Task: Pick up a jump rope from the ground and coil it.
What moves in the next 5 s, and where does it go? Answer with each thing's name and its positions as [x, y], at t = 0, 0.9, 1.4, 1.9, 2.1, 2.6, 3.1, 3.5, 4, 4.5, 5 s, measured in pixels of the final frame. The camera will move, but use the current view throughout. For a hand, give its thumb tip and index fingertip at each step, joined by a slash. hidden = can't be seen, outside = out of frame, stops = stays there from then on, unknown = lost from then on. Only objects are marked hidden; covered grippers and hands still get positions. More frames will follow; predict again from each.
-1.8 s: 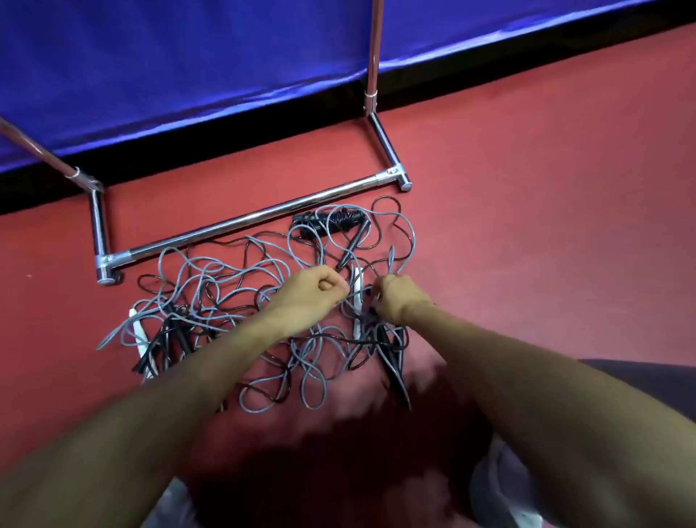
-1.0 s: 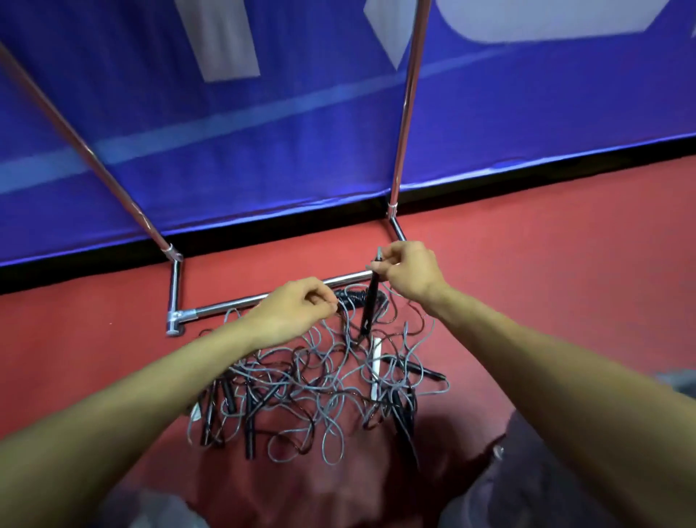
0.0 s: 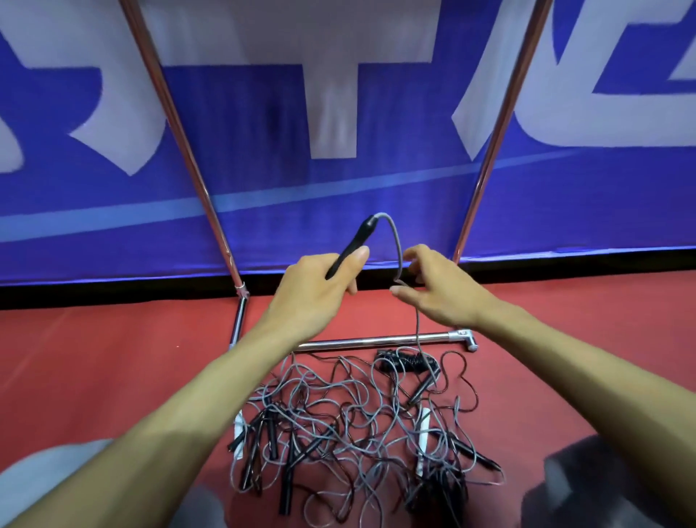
gray jump rope with black handles: [352, 248] [365, 277] [325, 243] [287, 242] [347, 284] [337, 268] [289, 246] [307, 254] [340, 269] [292, 243] [329, 268]
left hand: [364, 244]/[351, 292] [402, 307]/[395, 309] [368, 240]/[373, 247] [312, 237]/[304, 233] [373, 294]/[378, 285] [366, 275]/[368, 285] [332, 224]/[338, 235] [338, 239]/[353, 259] [381, 279]/[380, 280] [342, 229]/[342, 234] [359, 274]/[374, 275]
right hand: [389, 290]/[402, 264] [444, 238]/[434, 246] [379, 349]/[372, 321] [391, 280]/[388, 295] [408, 249]/[402, 261] [437, 300]/[430, 314] [376, 343]/[383, 350] [399, 258]/[388, 273] [434, 242]/[410, 260] [362, 348]/[358, 352] [403, 262]/[390, 269]

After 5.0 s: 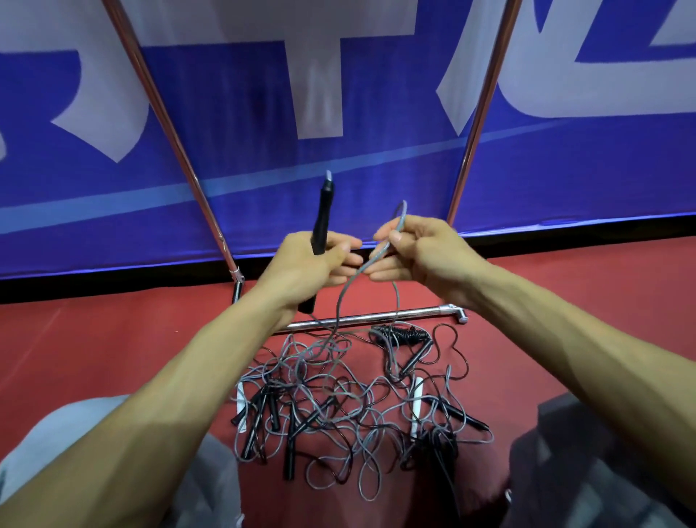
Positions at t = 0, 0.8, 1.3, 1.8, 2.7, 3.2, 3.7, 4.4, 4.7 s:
gray jump rope with black handles: [319, 242] [317, 229] [281, 220] [345, 257] [356, 264] [290, 213] [331, 243] [363, 262] [320, 228]
left hand: [347, 246]/[361, 246] [351, 222]/[363, 228] [317, 207]/[331, 212] [379, 267]/[389, 282] [387, 281]/[389, 286] [326, 193]/[334, 200] [363, 240]/[366, 254] [393, 274]/[400, 271] [355, 228]/[359, 223]
right hand: [389, 233]/[377, 239] [390, 266]/[371, 259] [370, 297]/[356, 295] [413, 215]/[404, 212] [410, 223]/[401, 223] [368, 316]/[361, 319] [410, 218]/[400, 227] [431, 207]/[417, 212] [399, 269]/[382, 262]

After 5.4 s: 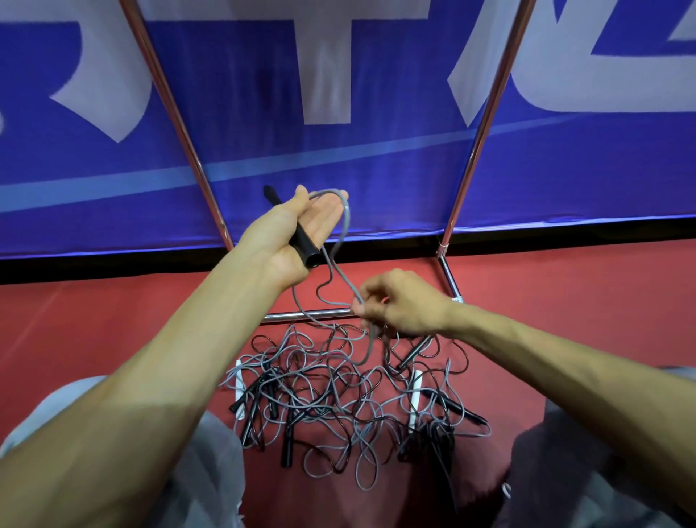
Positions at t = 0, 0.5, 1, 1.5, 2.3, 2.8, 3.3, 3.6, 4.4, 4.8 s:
gray jump rope with black handles: [301, 240] [317, 227] [343, 229] [323, 202] [355, 240] [351, 223] [313, 201] [330, 214] [402, 279] [372, 269]
left hand: [311, 188]/[333, 194] [346, 211]/[358, 231] [375, 230]/[379, 234] [355, 187]/[361, 191] [382, 243]/[395, 250] [391, 221]/[391, 220] [360, 187]/[360, 191] [354, 190]/[370, 205] [430, 275]/[426, 278] [374, 268]/[382, 246]
right hand: [354, 308]/[358, 316] [422, 204]/[410, 200] [415, 217]/[397, 227] [345, 298]/[334, 303] [429, 188]/[412, 205] [415, 225]/[404, 225] [377, 300]/[378, 307] [389, 273]/[393, 280] [471, 203]/[450, 216] [412, 218]/[409, 247]

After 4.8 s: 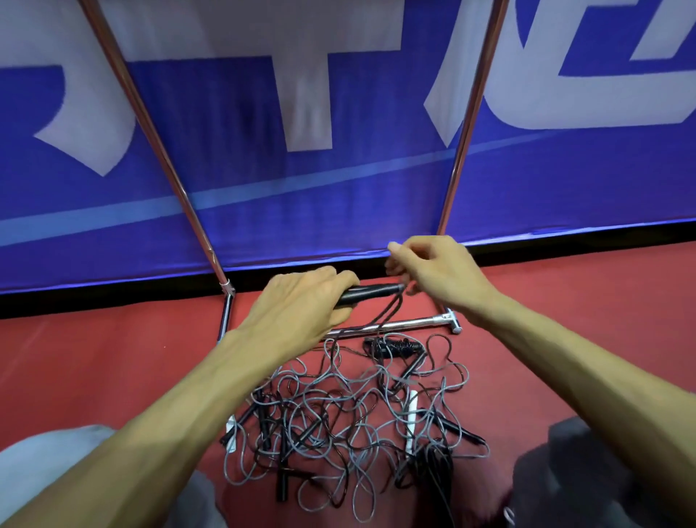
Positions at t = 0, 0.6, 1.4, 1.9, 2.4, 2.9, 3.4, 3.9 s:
gray jump rope with black handles: [353, 295] [344, 280] [335, 240] [306, 236] [326, 241] [288, 224] [299, 239] [379, 320]
left hand: [355, 295]/[362, 272] [343, 296]/[347, 286] [359, 238]/[329, 280] [361, 249]/[312, 270] [351, 266]/[351, 278] [314, 220]/[329, 252] [326, 245]/[291, 261] [418, 321]/[343, 341]
right hand: [391, 243]/[389, 271] [389, 227]/[373, 235] [361, 253]/[364, 259] [335, 309]/[352, 315] [337, 326]/[370, 328] [353, 337]/[371, 349] [364, 306]/[383, 316] [385, 267]/[400, 257]

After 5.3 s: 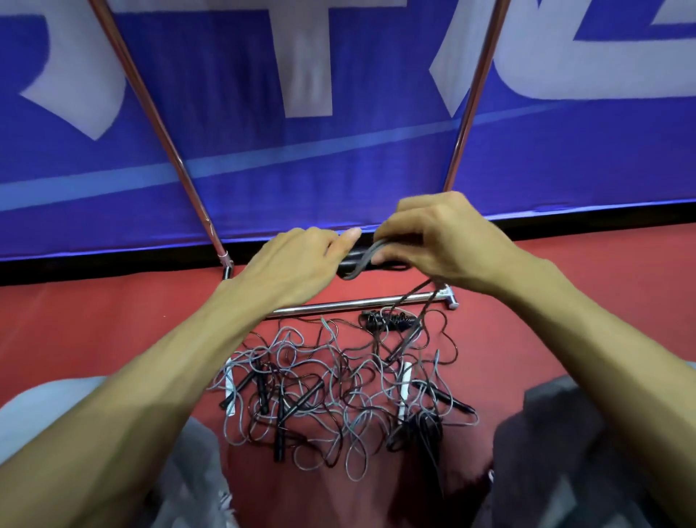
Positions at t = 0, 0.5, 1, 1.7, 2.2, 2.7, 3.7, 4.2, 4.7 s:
gray jump rope with black handles: [357, 259] [385, 299] [355, 245] [344, 289] [372, 302] [354, 226] [362, 311] [353, 263] [345, 215]
left hand: [356, 225]/[327, 263] [386, 318]/[372, 298] [352, 266]/[379, 222] [358, 323]/[332, 278] [378, 319]/[358, 308] [367, 238]/[361, 241] [371, 358]/[337, 306] unknown
right hand: [364, 253]/[369, 244] [388, 283]/[414, 273] [373, 255]/[367, 280] [353, 304]/[360, 296] [375, 275]/[373, 285] [355, 262]/[349, 301] [363, 295]/[376, 283] unknown

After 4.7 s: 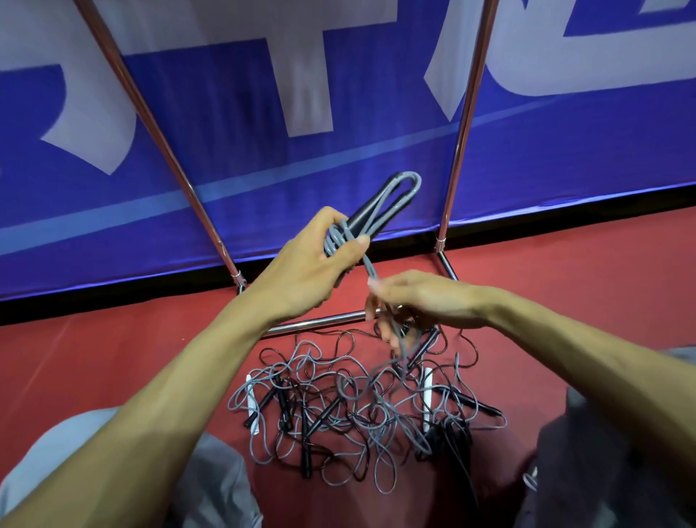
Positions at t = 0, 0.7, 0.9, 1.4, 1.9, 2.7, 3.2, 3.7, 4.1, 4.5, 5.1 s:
gray jump rope with black handles: [357, 225] [354, 295] [376, 309] [382, 267] [341, 231] [384, 316] [382, 271] [310, 212] [326, 254] [384, 299] [365, 240]
left hand: [373, 238]/[354, 243] [364, 320]/[350, 288] [390, 334]/[354, 296] [386, 280]/[392, 251] [351, 238]/[333, 230] [401, 335]/[373, 296] [386, 288]/[398, 265] [319, 215]/[310, 212] [325, 263]/[318, 235] [406, 316]/[384, 268] [369, 247]/[375, 246]
right hand: [361, 288]/[372, 319] [377, 295]/[374, 289] [384, 292]/[387, 278] [398, 285]/[385, 284] [370, 305]/[372, 315] [389, 297]/[392, 285] [391, 287]/[389, 291] [379, 312]/[376, 302] [373, 302]/[370, 301] [397, 234]/[397, 233] [389, 240]/[397, 262]

